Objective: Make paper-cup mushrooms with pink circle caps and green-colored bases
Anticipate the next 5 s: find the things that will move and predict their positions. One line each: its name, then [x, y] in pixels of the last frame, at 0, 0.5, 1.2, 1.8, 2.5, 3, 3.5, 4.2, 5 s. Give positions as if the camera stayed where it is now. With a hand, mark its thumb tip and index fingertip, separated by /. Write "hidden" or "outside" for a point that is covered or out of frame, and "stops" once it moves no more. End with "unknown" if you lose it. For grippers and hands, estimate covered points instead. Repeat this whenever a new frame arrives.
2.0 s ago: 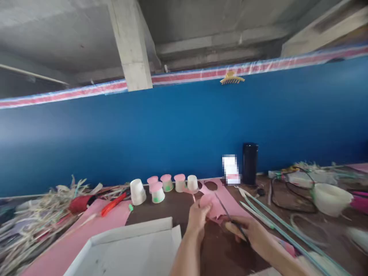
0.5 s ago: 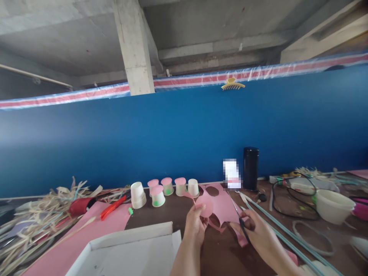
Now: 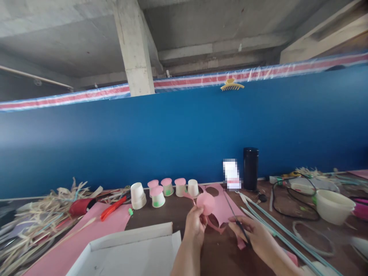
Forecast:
black-handled scissors: [237, 221] [231, 229] [227, 230] [228, 231] [230, 226] [229, 232] [229, 227] stops
pink paper circle: [206, 203] [204, 200] [213, 203] [213, 205] [201, 203] [205, 197] [214, 201] stops
left hand: [205, 205]/[202, 205] [203, 201]/[200, 206] [212, 205]/[209, 210] [213, 206]/[210, 210] [206, 206]/[203, 205] [209, 203]/[208, 207] [215, 207]/[215, 213] stops
right hand: [230, 221]/[227, 221] [226, 233]/[223, 234] [222, 235]/[224, 243] [223, 232]/[222, 237] [224, 230]/[222, 233] [222, 235]/[221, 238] [223, 230]/[221, 233] [223, 230]/[219, 232] [224, 233]/[221, 232]

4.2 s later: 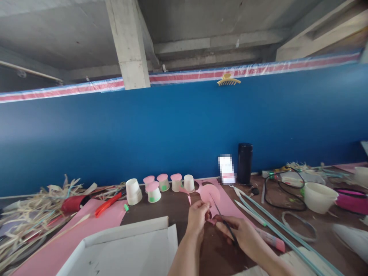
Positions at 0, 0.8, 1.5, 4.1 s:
right hand: [217, 222]/[214, 224] [218, 224]/[215, 224] [220, 226]/[215, 227] [239, 228]/[235, 225]

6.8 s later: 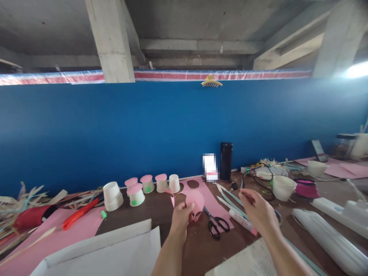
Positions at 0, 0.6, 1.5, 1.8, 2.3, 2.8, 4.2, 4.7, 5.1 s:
pink paper circle: [195, 202] [195, 202] [194, 202] [194, 202] [196, 204] [194, 204] [199, 223] [200, 221] [198, 214]
pink and white glue stick: [243, 222] [238, 218] [229, 201] [216, 204] [213, 219] [219, 209] [216, 212] [210, 231] [209, 236]
left hand: [195, 202]/[193, 208] [195, 203]/[194, 209] [195, 202]/[192, 209] [194, 200]/[191, 207] [196, 203]/[193, 210] [191, 206]/[190, 207] [196, 235]/[197, 225] [193, 224]/[194, 227] [190, 216]/[192, 217]
right hand: [238, 196]/[239, 193] [241, 224]/[244, 217] [231, 205]/[233, 208] [218, 205]/[218, 201] [211, 215]/[215, 222] [215, 201]/[217, 208] [212, 201]/[213, 209] [205, 213]/[208, 227] [203, 217]/[203, 231]

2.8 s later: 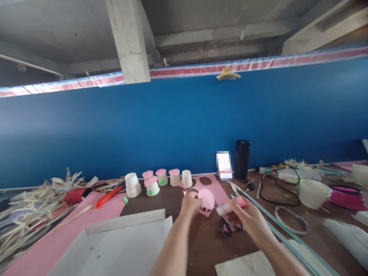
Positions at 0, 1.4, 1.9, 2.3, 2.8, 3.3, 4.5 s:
pink paper circle: [206, 200] [210, 218] [211, 217] [209, 210] [208, 214] hidden [208, 219]
pink and white glue stick: [231, 206] [227, 208] [220, 227] [220, 231] [221, 218] [216, 212] [212, 213]
left hand: [203, 202]/[201, 203] [206, 229]/[208, 221] [204, 219]/[204, 222] [201, 211]/[203, 212] [202, 223]/[204, 226] unknown
right hand: [228, 199]/[230, 206] [224, 199]/[225, 207] [216, 210]/[219, 224] [214, 214]/[214, 227] [218, 205]/[217, 215] [214, 205]/[215, 208] [215, 205]/[216, 213]

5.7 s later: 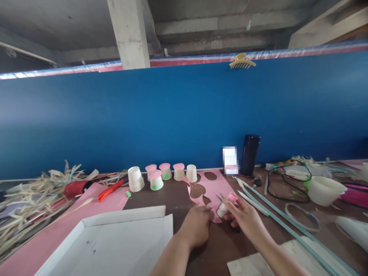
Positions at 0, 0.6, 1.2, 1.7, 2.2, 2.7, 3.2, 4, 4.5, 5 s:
pink and white glue stick: [227, 205] [221, 208] [219, 209] [219, 211] [220, 210] [223, 205] [219, 207] [223, 206] [218, 208] [228, 206]
right hand: [223, 200]/[224, 201] [218, 207]/[221, 208] [217, 210]/[219, 210] [217, 211]/[220, 212] [217, 208]/[221, 211] [221, 206]/[223, 206] [217, 207]/[219, 206] [221, 207]/[223, 206] [216, 208]/[218, 206] [225, 206]/[226, 203]

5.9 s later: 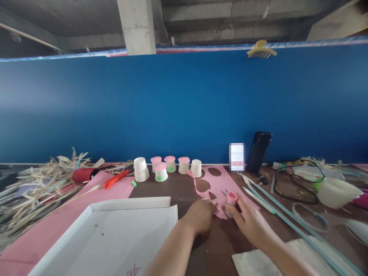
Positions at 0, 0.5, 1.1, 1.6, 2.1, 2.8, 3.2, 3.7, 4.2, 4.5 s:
pink paper circle: [221, 211] [221, 211] [221, 212] [221, 212] [221, 213] [221, 210] [220, 208] [230, 203] [224, 199] [224, 196]
pink and white glue stick: [230, 203] [228, 203] [228, 207] [229, 204] [230, 207] [251, 204] [262, 203] [232, 170] stops
left hand: [214, 216]/[219, 214] [213, 215]/[221, 215] [212, 216]/[222, 213] [213, 216]/[222, 216] [213, 215]/[221, 216] [216, 214]/[226, 211] [214, 215]/[225, 209] [222, 212]/[234, 208] [216, 197]/[215, 195] [218, 200]/[218, 207]

